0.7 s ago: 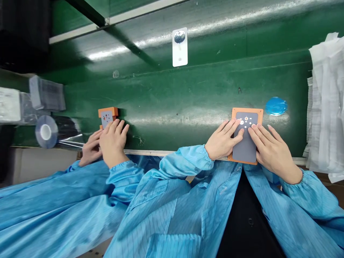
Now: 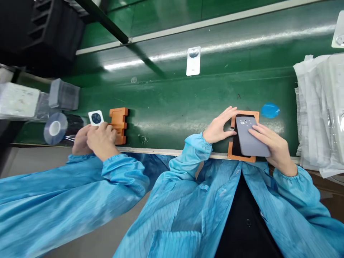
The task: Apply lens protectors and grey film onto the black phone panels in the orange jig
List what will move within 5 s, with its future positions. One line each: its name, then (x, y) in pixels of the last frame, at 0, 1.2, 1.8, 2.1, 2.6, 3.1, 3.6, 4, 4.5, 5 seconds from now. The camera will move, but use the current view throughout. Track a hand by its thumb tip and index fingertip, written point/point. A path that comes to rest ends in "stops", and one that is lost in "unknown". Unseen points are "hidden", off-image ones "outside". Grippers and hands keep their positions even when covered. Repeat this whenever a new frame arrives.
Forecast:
white phone back panel with grey inner side: (252, 136) (268, 86) (247, 56) (247, 56) (262, 54) (269, 35) stops
white phone back panel with grey inner side: (193, 61) (193, 61) (215, 52) (220, 50) (263, 33) (284, 67) (208, 91) (206, 112) (228, 116) (236, 116)
round white-backed lens protector: hidden hidden outside outside outside outside outside (242, 123) hidden hidden
left hand: (239, 134)/(242, 114) (247, 91)/(239, 94) unknown
right hand: (260, 142)/(249, 131) (261, 132)/(259, 126) (305, 168)/(300, 164) (313, 161)/(309, 159) (284, 154)/(280, 153) outside outside (245, 131)/(238, 125) (252, 130)/(247, 124) (254, 128)/(255, 124)

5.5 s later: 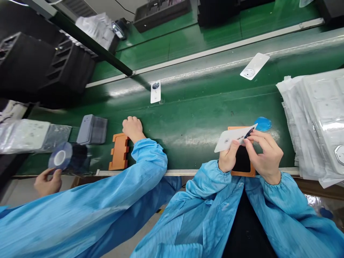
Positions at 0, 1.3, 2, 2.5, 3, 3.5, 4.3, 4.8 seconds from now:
white phone back panel with grey inner side: (235, 138) (246, 143) (247, 142) (241, 138) (211, 126) (242, 150) stops
left hand: (235, 139)/(243, 138) (247, 150)/(252, 136) (248, 150)/(252, 134) (242, 142)/(247, 133) (208, 129)/(214, 122) (235, 151)/(244, 145) (233, 149)/(239, 141) (230, 159)/(240, 147)
right hand: (247, 140)/(246, 140) (252, 138)/(249, 138) (252, 137)/(249, 137) (251, 136)/(250, 139) (272, 127)/(274, 131) (254, 151)/(242, 147) (250, 150)/(240, 138) (252, 158)/(241, 142)

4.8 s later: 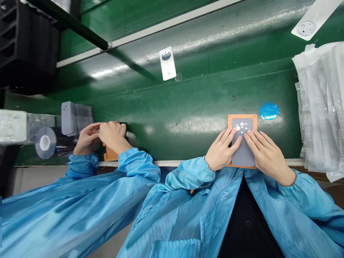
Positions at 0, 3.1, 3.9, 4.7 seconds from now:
white phone back panel with grey inner side: (243, 143) (298, 21) stops
white phone back panel with grey inner side: (168, 63) (176, 36) (233, 115) (241, 126)
round white-backed lens protector: hidden (249, 135) (250, 143) (250, 143)
left hand: (230, 151)/(242, 138) (154, 39)/(153, 39) (233, 116)/(227, 117) (250, 127)/(245, 131)
right hand: (254, 150)/(244, 134) (247, 133)/(237, 131) (251, 132)/(261, 119) (241, 137)/(247, 128)

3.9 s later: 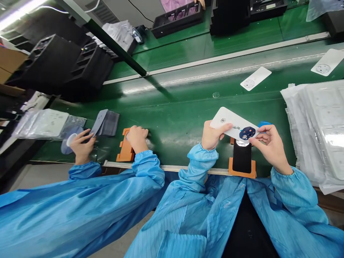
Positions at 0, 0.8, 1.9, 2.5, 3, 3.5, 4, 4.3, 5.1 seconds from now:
white phone back panel with grey inner side: (235, 125) (242, 135) (241, 136) (250, 133) (254, 130) (253, 138) (223, 123) (227, 132) (245, 151)
left hand: (235, 125)/(230, 127) (247, 135)/(244, 139) (245, 137)/(248, 133) (250, 140)/(252, 132) (249, 143)/(251, 132) (251, 146)/(254, 131) (219, 123)/(221, 120) (204, 117)/(203, 110) (236, 155)/(246, 149)
right hand: (249, 140)/(257, 131) (241, 144)/(246, 138) (253, 136)/(253, 136) (256, 134)/(253, 134) (256, 132)/(254, 134) (256, 133)/(254, 133) (269, 132)/(269, 133) (270, 135)/(272, 136) (258, 151)/(249, 145)

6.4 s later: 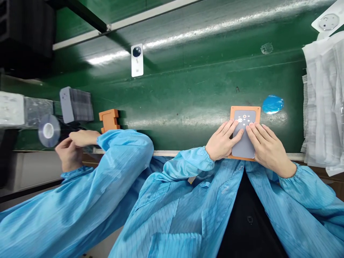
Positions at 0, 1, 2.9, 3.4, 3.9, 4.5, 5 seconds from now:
white phone back panel with grey inner side: (244, 134) (290, 130) (295, 1) stops
white phone back panel with grey inner side: (137, 60) (137, 60) hidden (159, 53) (171, 32) (228, 104) (237, 116)
round white-backed lens protector: hidden hidden outside (261, 122) (251, 124) (257, 139) (257, 139)
left hand: (232, 142)/(244, 131) (279, 139)/(277, 137) unknown
right hand: (255, 145)/(246, 127) (291, 122)/(298, 119) outside (253, 125)/(240, 121) (250, 130)/(235, 128) (260, 124)/(254, 117) (260, 126)/(258, 117)

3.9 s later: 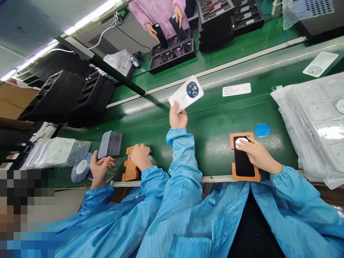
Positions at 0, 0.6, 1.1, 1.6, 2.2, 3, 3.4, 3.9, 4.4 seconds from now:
white phone back panel with grey inner side: (186, 94) (226, 131) (234, 139) (236, 137) (244, 141) (250, 143) (236, 133) (240, 152) (246, 155)
left hand: (181, 105)/(179, 100) (228, 132)/(225, 127) (247, 143)/(243, 144) (236, 138)/(243, 135) (242, 146)/(247, 135) (251, 151)/(252, 134) (231, 135)/(235, 131) (235, 153)/(240, 146) (236, 155)/(243, 150)
right hand: (248, 150)/(235, 150) (252, 143)/(247, 139) (251, 144)/(248, 139) (248, 141)/(248, 141) (250, 139)/(248, 139) (253, 136)/(250, 138) (259, 133)/(258, 136) (259, 145)/(257, 141) (258, 153)/(246, 150)

